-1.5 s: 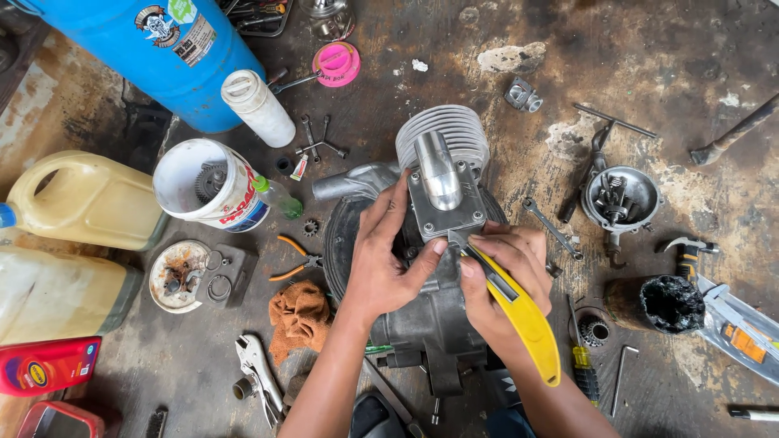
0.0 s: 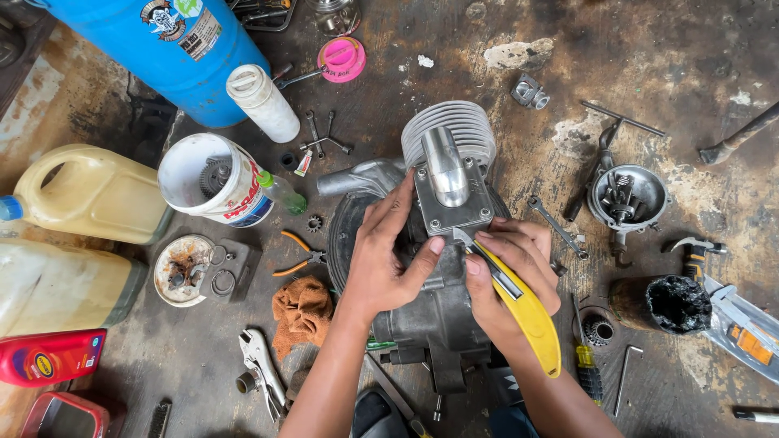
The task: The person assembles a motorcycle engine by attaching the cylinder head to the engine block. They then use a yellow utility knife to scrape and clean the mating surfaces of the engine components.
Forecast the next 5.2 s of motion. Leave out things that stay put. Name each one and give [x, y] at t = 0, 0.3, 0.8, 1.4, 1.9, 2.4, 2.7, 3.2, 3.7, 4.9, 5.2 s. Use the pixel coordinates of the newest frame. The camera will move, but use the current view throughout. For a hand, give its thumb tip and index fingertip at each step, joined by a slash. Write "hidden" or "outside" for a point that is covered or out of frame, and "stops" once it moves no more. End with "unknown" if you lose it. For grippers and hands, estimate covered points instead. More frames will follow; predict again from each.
yellow utility knife: [521, 303] [518, 303] [537, 301] [533, 297] [502, 304] [509, 303] [514, 300] [548, 299] [544, 300] [512, 302] [526, 305]
left hand: [441, 244]/[411, 173] [440, 243]/[410, 172] [464, 236]/[415, 171] [453, 230]/[425, 178] [429, 234]/[430, 180] [427, 230]/[431, 179] [426, 230]/[430, 179] [451, 228]/[429, 181] [443, 230]/[429, 184] [416, 240]/[430, 185] [418, 240]/[433, 186]
right hand: [468, 254]/[477, 236] [463, 253]/[473, 238] [500, 256]/[503, 233] [503, 256]/[524, 242] [460, 256]/[479, 245] [464, 252]/[481, 239] [471, 251]/[486, 236] [530, 258]/[541, 243] [520, 259]/[530, 245] [456, 252]/[468, 239] [459, 249]/[469, 241]

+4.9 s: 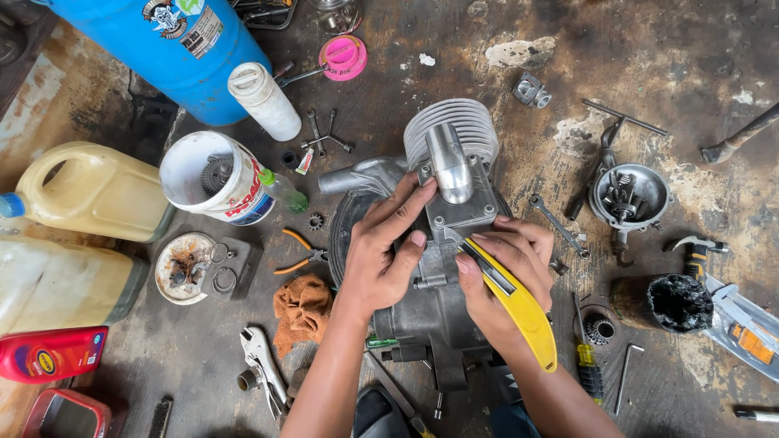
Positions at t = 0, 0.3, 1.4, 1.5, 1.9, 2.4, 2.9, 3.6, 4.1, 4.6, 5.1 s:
yellow utility knife: [515, 301] [530, 303] [539, 296] [535, 299] [591, 285] [585, 277] [553, 295] [537, 301] [536, 285] [536, 258] [531, 254]
left hand: [418, 237]/[433, 182] [420, 237]/[435, 183] [416, 240]/[435, 182] [418, 243]/[436, 183] [406, 247]/[434, 186] [377, 223]/[432, 186] [388, 223]/[430, 194] [405, 221]/[429, 186] [412, 222]/[429, 187] [426, 231]/[430, 190] [434, 236]/[426, 193]
right hand: [458, 250]/[470, 237] [461, 247]/[472, 239] [471, 253]/[481, 236] [464, 252]/[478, 237] [547, 257]/[516, 232] [552, 253]/[528, 239] [498, 261]/[510, 249] [490, 259]/[504, 258] [488, 258]/[500, 246] [494, 258]/[498, 238] [495, 261]/[498, 237]

